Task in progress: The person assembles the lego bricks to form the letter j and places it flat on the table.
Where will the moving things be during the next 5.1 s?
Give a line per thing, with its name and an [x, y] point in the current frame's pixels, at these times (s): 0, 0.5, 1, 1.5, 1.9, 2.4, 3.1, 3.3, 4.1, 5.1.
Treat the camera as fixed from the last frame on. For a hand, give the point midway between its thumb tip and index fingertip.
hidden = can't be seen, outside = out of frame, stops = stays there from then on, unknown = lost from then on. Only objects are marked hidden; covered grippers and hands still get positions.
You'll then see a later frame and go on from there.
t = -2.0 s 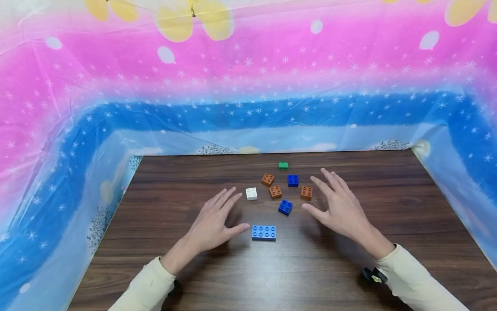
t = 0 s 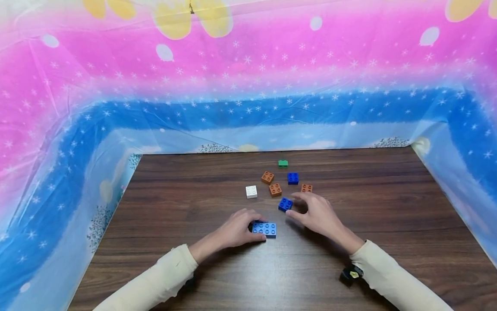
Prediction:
light blue 2x4 lego brick: [264, 230] [267, 224] [269, 219] [270, 218] [272, 217] stops
left hand: [262, 225] [264, 221] [266, 216] [268, 215] [270, 214] stops

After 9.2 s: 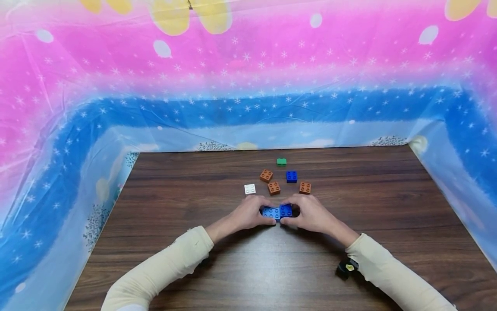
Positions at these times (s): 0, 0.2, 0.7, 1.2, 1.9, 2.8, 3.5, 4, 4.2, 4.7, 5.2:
white 2x2 lego brick: [249, 189] [249, 189] [249, 189] [249, 189] [249, 189] [249, 189] [249, 189] [250, 188] [251, 191] [256, 201] [261, 209]
left hand: [272, 211] [272, 211] [271, 211] [267, 207] [251, 190] [250, 188] [247, 188] [248, 187] [250, 189] [255, 200] [260, 207]

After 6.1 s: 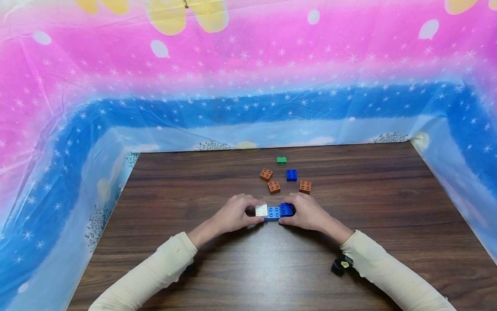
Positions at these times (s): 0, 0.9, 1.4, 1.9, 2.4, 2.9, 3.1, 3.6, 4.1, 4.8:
left hand: [260, 208] [260, 208] [260, 208] [260, 208] [260, 208] [260, 209] [260, 209] [265, 209] [273, 208] [277, 208]
right hand: [273, 210] [273, 211] [273, 211] [273, 211] [273, 211] [273, 211] [273, 211] [273, 211] [277, 209] [298, 192]

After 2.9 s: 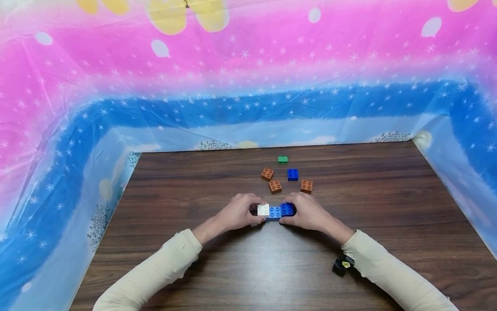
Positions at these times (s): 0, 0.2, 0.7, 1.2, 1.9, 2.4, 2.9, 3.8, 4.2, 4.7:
left hand: [261, 208] [261, 209] [267, 208] [274, 208] [278, 208] stops
right hand: [274, 211] [274, 211] [274, 211] [278, 209] [299, 192] [302, 185] [301, 184] [298, 184] [298, 183] [294, 186]

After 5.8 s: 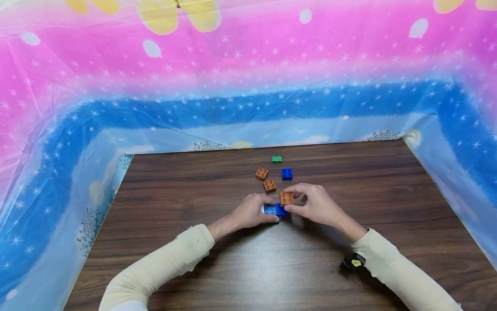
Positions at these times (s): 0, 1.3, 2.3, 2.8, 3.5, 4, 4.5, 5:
right hand: [278, 198] [274, 204] [274, 207] [275, 207] [275, 208] [276, 206] [284, 194] [285, 183]

